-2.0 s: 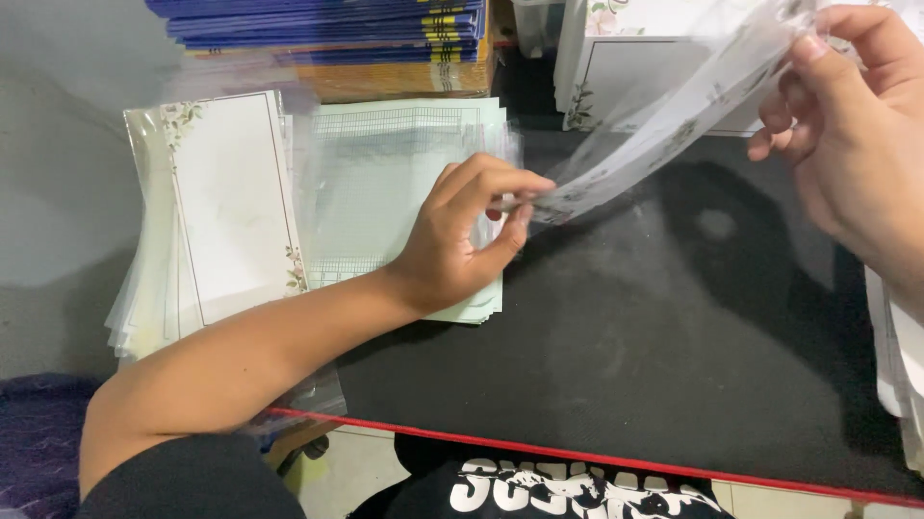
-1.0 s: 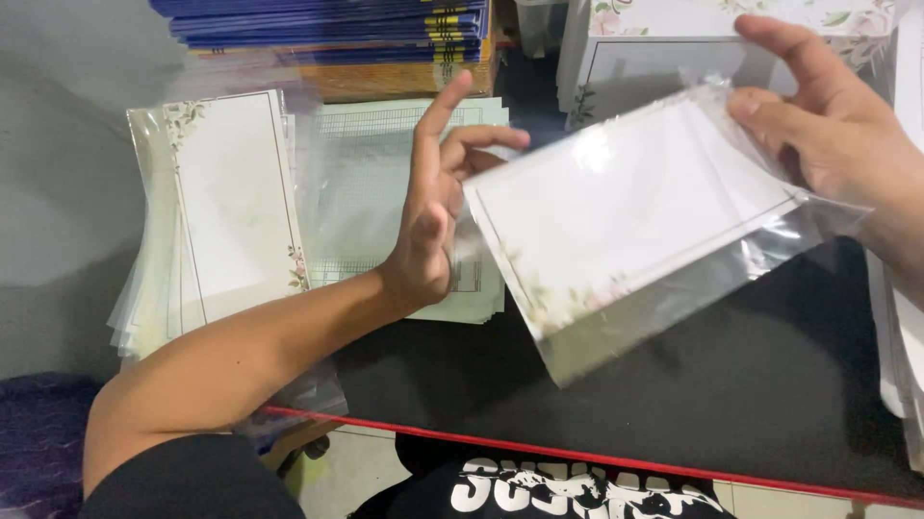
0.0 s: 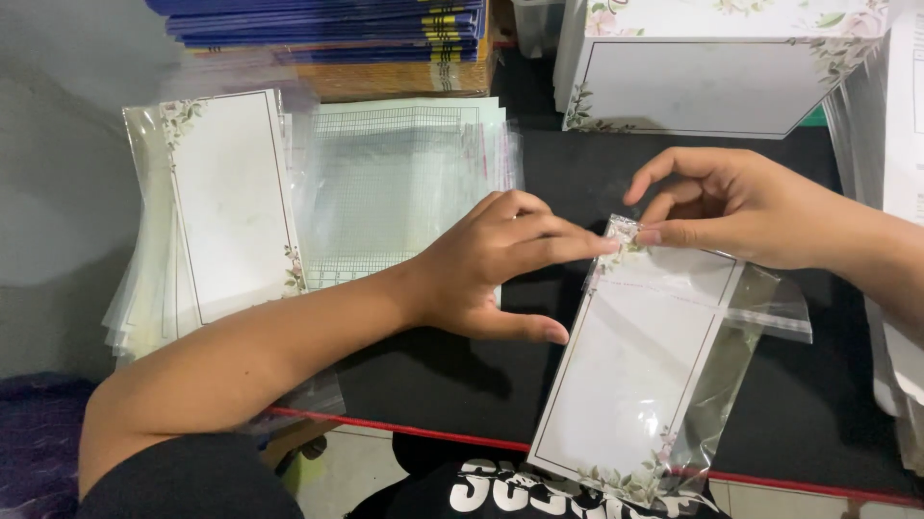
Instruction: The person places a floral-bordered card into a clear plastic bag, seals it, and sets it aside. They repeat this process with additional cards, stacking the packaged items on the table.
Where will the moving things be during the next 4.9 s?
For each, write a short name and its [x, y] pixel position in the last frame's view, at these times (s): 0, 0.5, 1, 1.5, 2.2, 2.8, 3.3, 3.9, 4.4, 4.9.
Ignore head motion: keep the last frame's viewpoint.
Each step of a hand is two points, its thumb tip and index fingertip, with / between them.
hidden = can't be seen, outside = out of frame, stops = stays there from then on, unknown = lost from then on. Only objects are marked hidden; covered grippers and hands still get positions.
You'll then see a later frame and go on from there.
floral card in clear plastic bag: [642, 360] [638, 362] [593, 307] [612, 263] [599, 272] stops
left hand: [565, 341]/[606, 253] [565, 363]/[609, 275] [571, 304]/[585, 205] [558, 256]/[554, 171] [543, 225]/[534, 221] [540, 213]/[535, 221] [545, 227]/[533, 219] stops
right hand: [649, 235]/[624, 208] [644, 237]/[632, 228] [653, 221]/[629, 188] [670, 174]/[662, 178] [667, 185]/[655, 181] [665, 183]/[652, 180] [664, 183]/[657, 181] [670, 175]/[656, 183] stops

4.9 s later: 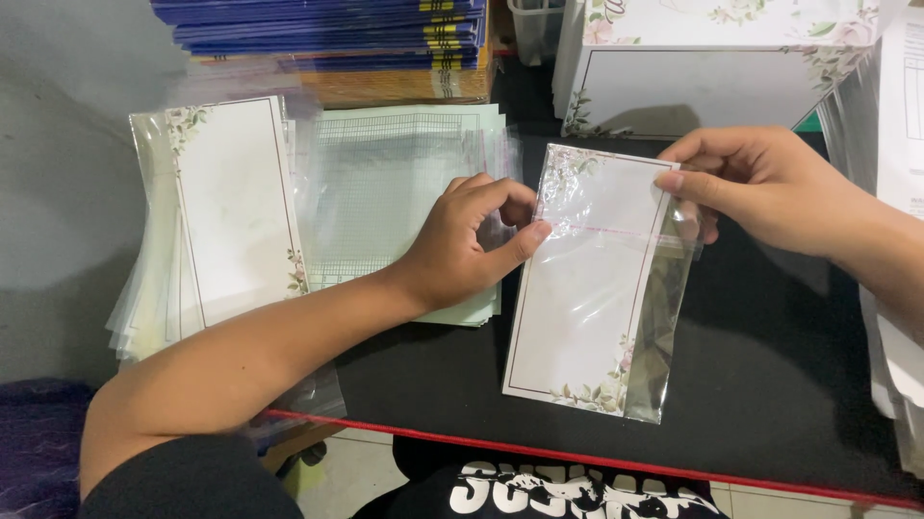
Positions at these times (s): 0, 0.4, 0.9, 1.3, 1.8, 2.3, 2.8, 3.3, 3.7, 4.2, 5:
right hand: [665, 180]/[651, 188] [666, 179]/[655, 187] [666, 182]/[648, 194] [657, 193]/[667, 231] [657, 193]/[666, 227] [659, 193]/[667, 227] [657, 194]/[667, 225] [658, 194]/[666, 227] [658, 194]/[664, 225] [657, 195]/[668, 229] [656, 194]/[673, 231]

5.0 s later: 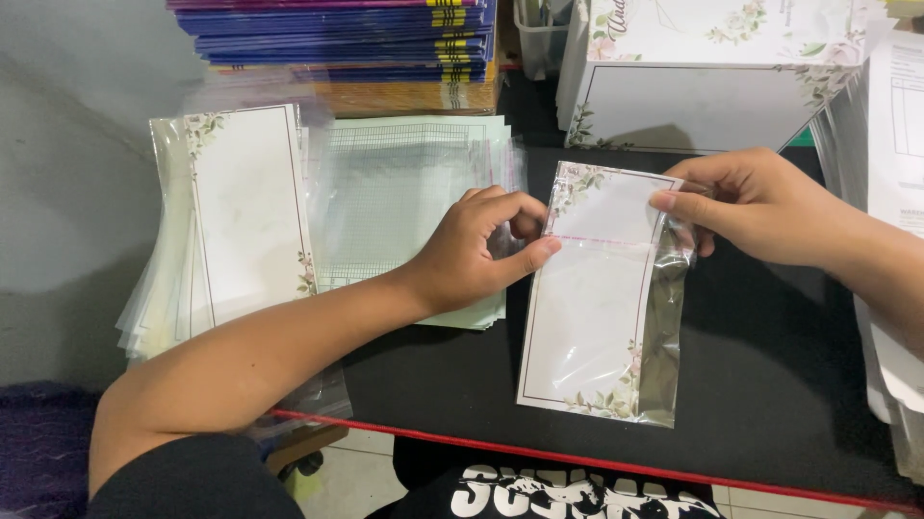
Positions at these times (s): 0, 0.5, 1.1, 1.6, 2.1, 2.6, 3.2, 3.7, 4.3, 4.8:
floral card in clear plastic bag: [601, 290] [601, 290] [601, 291] [600, 291] [600, 291] [601, 291] [601, 291] [603, 292] [662, 212] [567, 159]
left hand: [553, 248]/[543, 235] [554, 247]/[542, 236] [553, 249]/[542, 237] [553, 249]/[541, 238] [553, 248]/[542, 237] [553, 248]/[542, 237] [553, 249]/[540, 240] [553, 249]/[540, 240] [564, 367]/[511, 282] [498, 439]/[505, 367]
right hand: [657, 202]/[673, 237] [657, 205]/[667, 234] [655, 203]/[664, 235] [656, 204]/[666, 234] [656, 204]/[669, 235] [655, 203]/[665, 233] [657, 206]/[660, 230] [656, 204]/[666, 233] [735, 119]/[726, 123] [635, 45]/[655, 84]

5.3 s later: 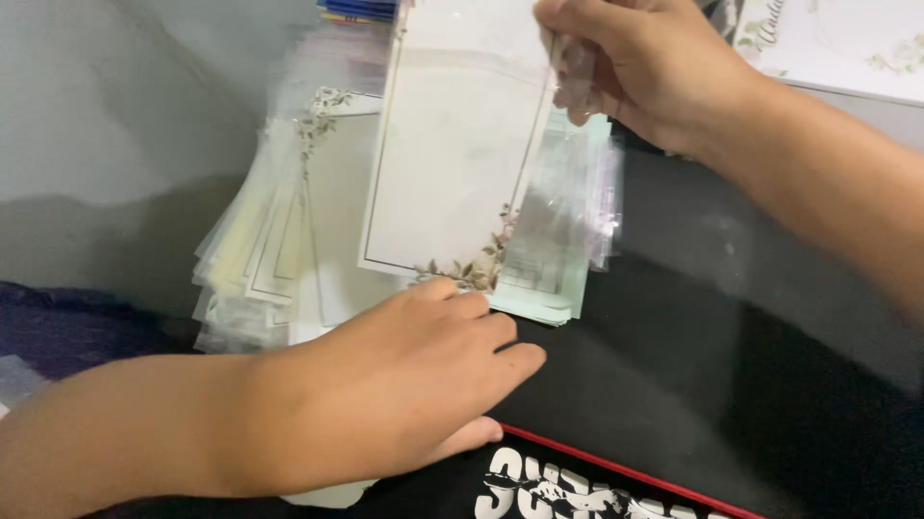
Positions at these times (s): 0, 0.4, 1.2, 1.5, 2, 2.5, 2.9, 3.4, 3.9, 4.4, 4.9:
floral card in clear plastic bag: [455, 133] [344, 169] [305, 158] [310, 170] [303, 185] [300, 180] [300, 189] [304, 197] [308, 213] [321, 212] [317, 200]
left hand: [496, 435]/[492, 376] [381, 376]/[370, 295] [297, 299]/[275, 226] [324, 294]/[302, 226] [314, 300]/[280, 201] [273, 237]/[215, 160] [260, 220]/[243, 165] [325, 253]/[285, 187] [331, 256]/[289, 191] [330, 257]/[289, 197] [336, 256]/[297, 192]
right hand: [547, 14]/[558, 57] [376, 77]/[376, 72] [377, 95]/[376, 52] [426, 167]/[340, 120] [393, 187]/[299, 126] [414, 209]/[286, 83] [385, 176]/[279, 114] [380, 203]/[288, 126] [249, 192]/[222, 84] [266, 177]/[258, 118] [251, 145]/[259, 90]

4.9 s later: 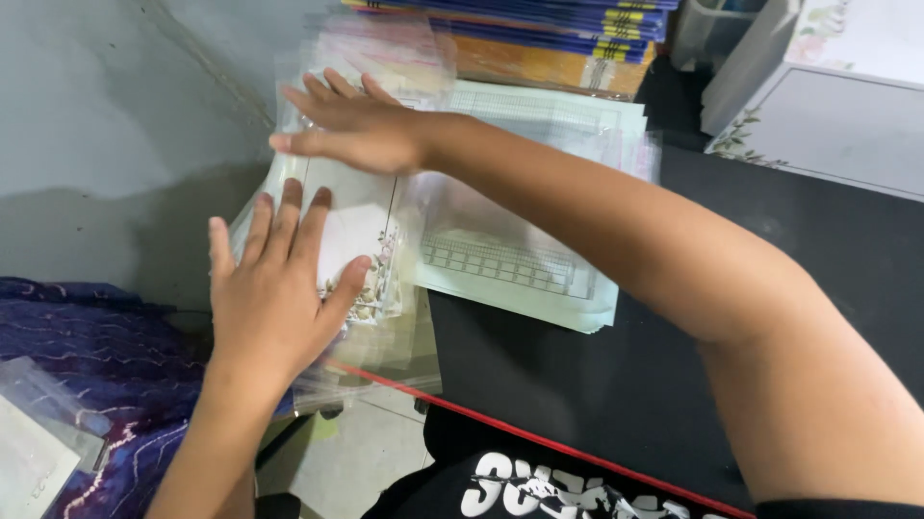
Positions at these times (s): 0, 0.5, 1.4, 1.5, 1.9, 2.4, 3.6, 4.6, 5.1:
floral card in clear plastic bag: [349, 209] [374, 196] [480, 220] stops
floral-bordered card: [861, 36] [861, 36] [861, 36] [861, 36] outside outside [868, 260] [856, 282] [865, 284]
left hand: [363, 263]/[322, 195] [408, 276]/[379, 199] [819, 169]/outside [834, 139]/[888, 54] outside/[915, 94] [760, 171]/[692, 195] [722, 242]/[703, 227] [690, 316]/[702, 240] [691, 317]/[702, 242]
right hand: [279, 148]/[283, 88] [662, 329]/[665, 284] [782, 330]/[807, 321] [783, 330]/[805, 320] [831, 299]/[851, 277] outside [783, 354]/[834, 206] [774, 329]/[793, 216] [789, 302]/[921, 293]

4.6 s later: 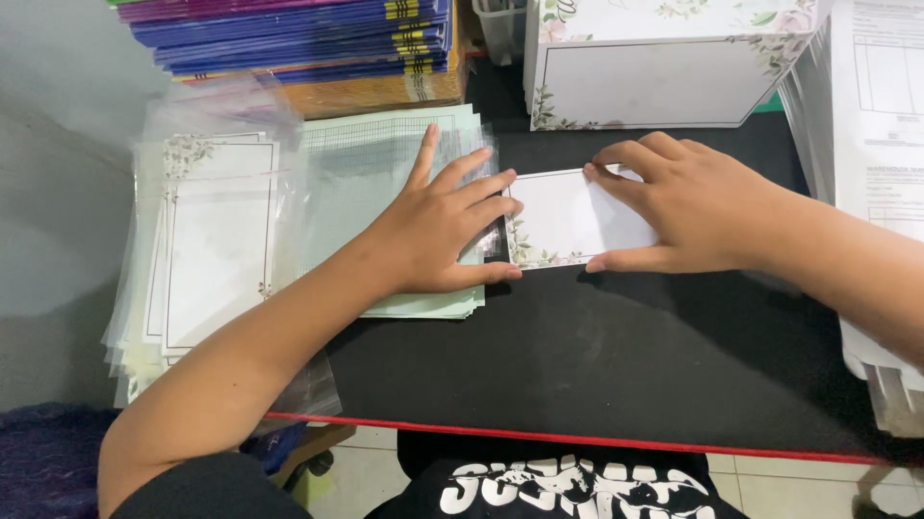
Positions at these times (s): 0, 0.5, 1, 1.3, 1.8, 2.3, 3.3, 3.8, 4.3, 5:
floral card in clear plastic bag: [219, 242] [219, 242] [219, 242] [219, 242] [219, 242] [219, 242] [219, 242] [219, 242] [219, 242] [170, 273]
floral-bordered card: [606, 213] [615, 212] [612, 211] [611, 211] [613, 214] [613, 212] [611, 215] [607, 214] [594, 208] [557, 227]
left hand: [517, 277]/[519, 209] [517, 278]/[520, 210] [512, 275]/[520, 209] [512, 275]/[519, 210] [513, 275]/[517, 211] [559, 261]/[569, 183] [548, 260]/[556, 188] [592, 339]/[598, 243] [374, 370]/[368, 279] [201, 340]/[180, 284]
right hand: [598, 270]/[591, 169] [611, 243]/[713, 208] [604, 267]/[578, 185] [587, 282]/[547, 207] [588, 283]/[548, 207] [581, 284]/[564, 183] [608, 257]/[620, 152] [619, 252]/[619, 165] [582, 253]/[566, 230] [325, 303]/[308, 272]

